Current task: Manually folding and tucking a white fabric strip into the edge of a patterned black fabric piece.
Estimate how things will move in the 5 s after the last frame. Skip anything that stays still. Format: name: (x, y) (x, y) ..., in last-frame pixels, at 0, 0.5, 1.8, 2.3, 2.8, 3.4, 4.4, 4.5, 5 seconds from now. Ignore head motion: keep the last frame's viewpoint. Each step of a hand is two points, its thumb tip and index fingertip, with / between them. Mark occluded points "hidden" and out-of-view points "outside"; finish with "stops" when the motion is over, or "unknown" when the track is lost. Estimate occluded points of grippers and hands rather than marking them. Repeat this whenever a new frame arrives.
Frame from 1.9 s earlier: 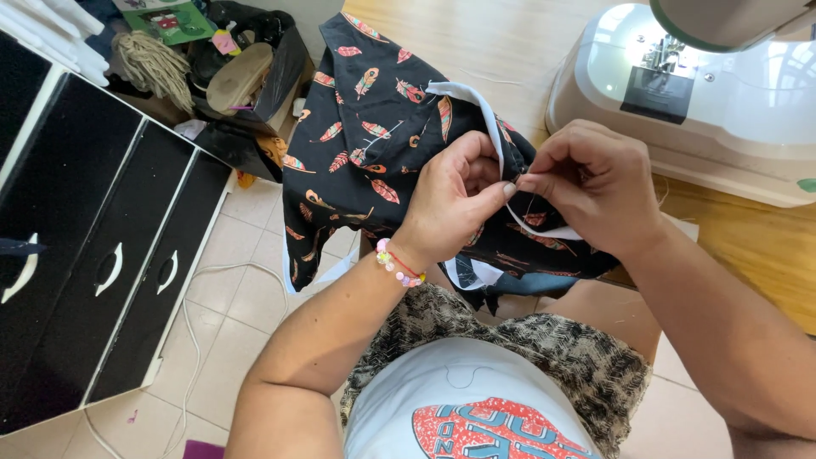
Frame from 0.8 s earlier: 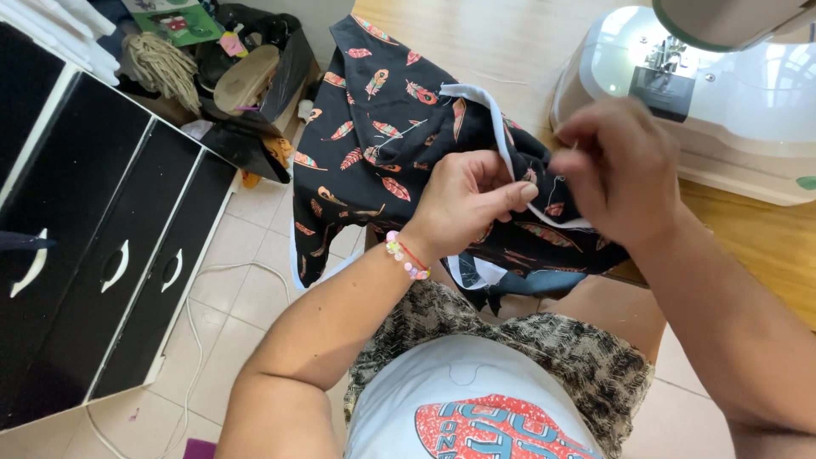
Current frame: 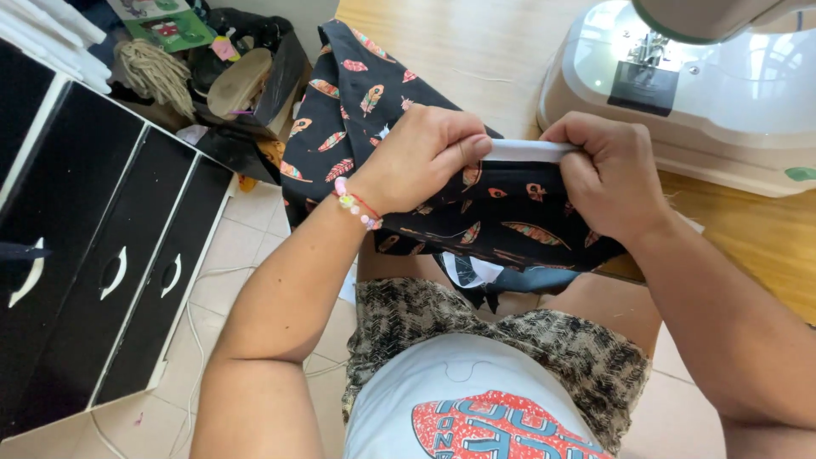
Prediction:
black feather-print fabric: (427, 172) (411, 162) stops
left hand: (492, 138)/(471, 168) (491, 136)/(478, 165) (499, 140)/(495, 168) (505, 138)/(496, 163) (508, 140)/(497, 168) (507, 141)/(496, 169) (510, 142)/(509, 159) (507, 139)/(507, 155) (506, 141)/(495, 163)
right hand: (574, 159)/(546, 159) (550, 144)/(554, 142) (530, 146)/(520, 140) (542, 154)/(534, 155) (526, 149)/(522, 152) (527, 150)/(522, 146) (513, 192)/(520, 203) (518, 194)/(519, 201) (520, 164)/(512, 163)

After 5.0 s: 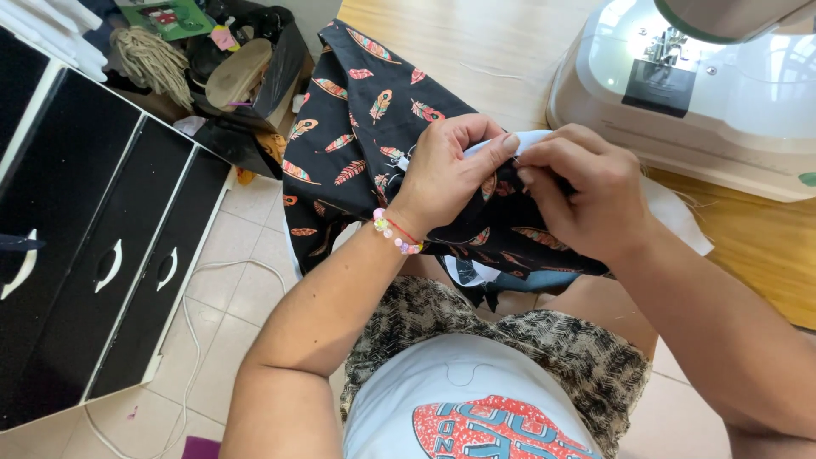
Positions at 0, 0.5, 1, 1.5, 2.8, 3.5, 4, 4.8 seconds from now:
white fabric strip: (533, 140) (534, 139) (546, 102) (530, 162) (489, 197) (492, 204) stops
left hand: (517, 140)/(503, 163) (526, 138)/(516, 155) (497, 111)/(496, 131) (498, 178)/(519, 163) (495, 147)/(499, 156) (507, 158)/(496, 176) (511, 173)/(496, 175) (509, 164)/(502, 172)
right hand: (530, 164)/(522, 163) (554, 159)/(549, 175) (524, 194)/(519, 212) (524, 174)/(527, 121) (525, 156)/(525, 159) (527, 155)/(524, 164) (542, 144)/(537, 154) (525, 171)/(521, 177)

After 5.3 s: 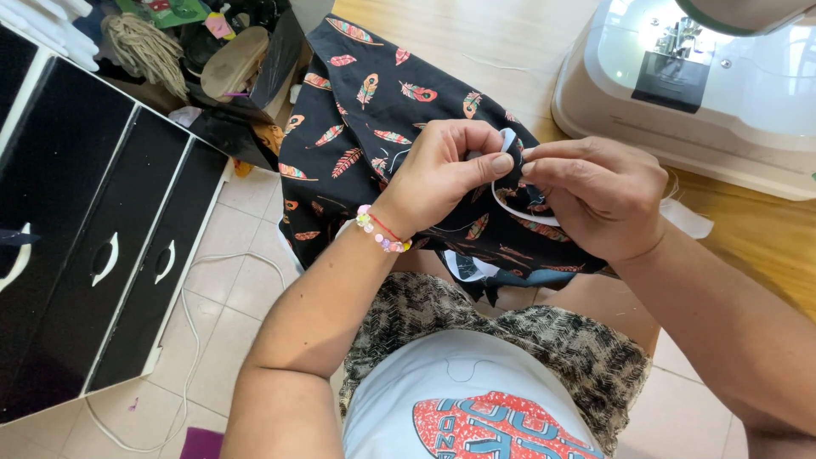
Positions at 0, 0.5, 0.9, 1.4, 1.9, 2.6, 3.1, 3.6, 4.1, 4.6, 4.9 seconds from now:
left hand: (514, 158)/(507, 171) (516, 160)/(494, 177) (520, 167)/(507, 174) (531, 170)/(490, 183) (527, 167)/(494, 184) (531, 171)/(502, 186) (531, 169)/(498, 185) (520, 164)/(498, 174) (519, 161)/(509, 171) stops
right hand: (531, 165)/(524, 176) (551, 167)/(529, 180) (538, 170)/(535, 164) (533, 182)/(540, 175) (549, 173)/(545, 166) (558, 154)/(552, 170) (536, 186)/(543, 173) (554, 163)/(552, 166) (552, 172)/(534, 173) stops

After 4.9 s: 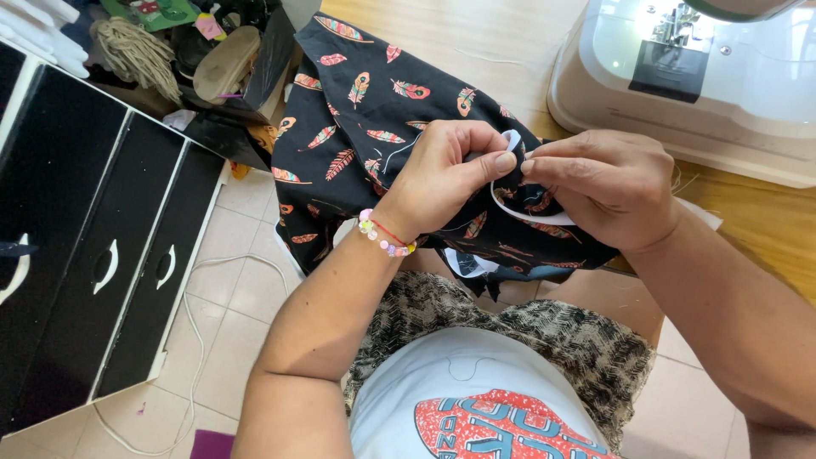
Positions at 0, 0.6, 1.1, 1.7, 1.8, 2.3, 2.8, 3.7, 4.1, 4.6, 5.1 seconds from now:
white fabric strip: (496, 199) (497, 201) (500, 204) (501, 206) (501, 206) (500, 206) (508, 215) (516, 190) (540, 132) (529, 133) (535, 133)
left hand: (516, 157)/(504, 170) (516, 157)/(501, 170) (526, 165)/(491, 182) (526, 166)/(494, 184) (525, 167)/(498, 184) (520, 163)/(504, 174) (531, 170)/(510, 176) (510, 155)/(518, 141) (506, 149)/(480, 110) (493, 151)/(494, 169) (509, 151)/(507, 171)
right hand: (554, 168)/(528, 171) (535, 167)/(534, 175) (535, 182)/(536, 170) (558, 154)/(546, 169) (571, 143)/(565, 161) (521, 173)/(540, 167) (536, 153)/(545, 161) (520, 232)/(566, 147) (585, 123)/(567, 110) (576, 119)/(563, 115) (535, 172)/(524, 166)

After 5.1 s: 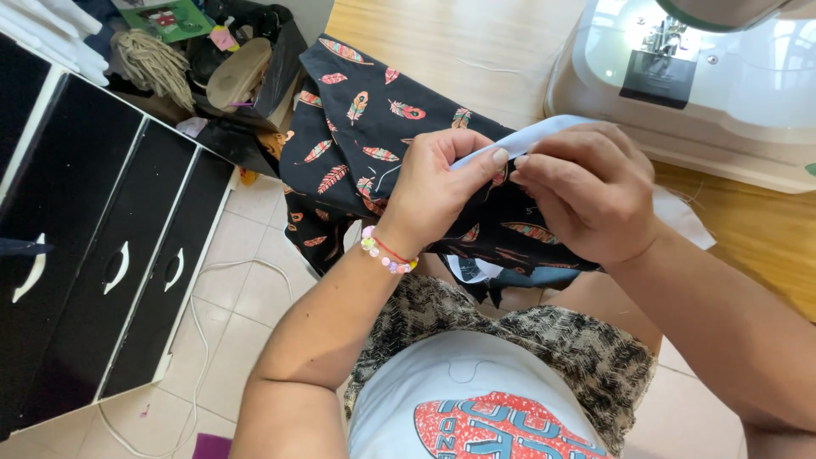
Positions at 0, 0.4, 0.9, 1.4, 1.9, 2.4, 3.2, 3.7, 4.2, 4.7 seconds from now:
white fabric strip: (530, 136) (527, 136) (525, 136) (526, 137) (534, 140) (532, 138) (542, 136) (532, 124) (514, 167) (502, 161)
left hand: (506, 154)/(504, 173) (507, 157)/(509, 172) (508, 158)/(511, 172) (511, 160)/(514, 175) (508, 148)/(497, 183) (512, 152)/(518, 165) (505, 151)/(512, 172) (505, 134)/(488, 160) (482, 163)/(486, 148) (518, 165)/(501, 165)
right hand: (530, 172)/(519, 167) (528, 163)/(516, 170) (531, 162)/(516, 170) (533, 161)/(519, 160) (541, 170)/(543, 175) (505, 180)/(523, 143) (525, 171)/(524, 193) (553, 163)/(566, 152) (538, 157)/(543, 161) (497, 196)/(506, 184)

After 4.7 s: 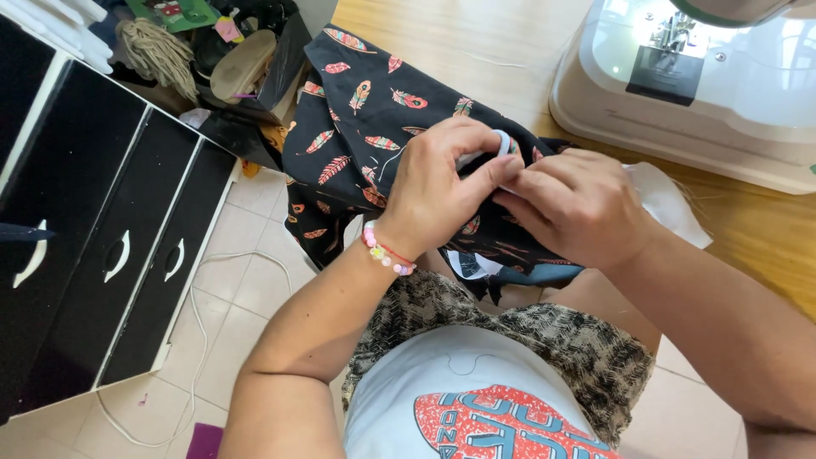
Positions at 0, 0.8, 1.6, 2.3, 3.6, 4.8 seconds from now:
white fabric strip: (505, 156) (504, 193) (501, 194) (500, 194) (502, 203) (510, 203)
left hand: (520, 159)/(503, 159) (495, 165)/(498, 157) (501, 154)/(502, 168) (504, 153)/(502, 165) (517, 169)/(509, 174) (515, 167)/(509, 176)
right hand: (499, 190)/(508, 179) (517, 169)/(541, 157) (519, 170)/(519, 166) (525, 167)/(518, 174) (519, 171)/(527, 175) (531, 155)/(545, 163)

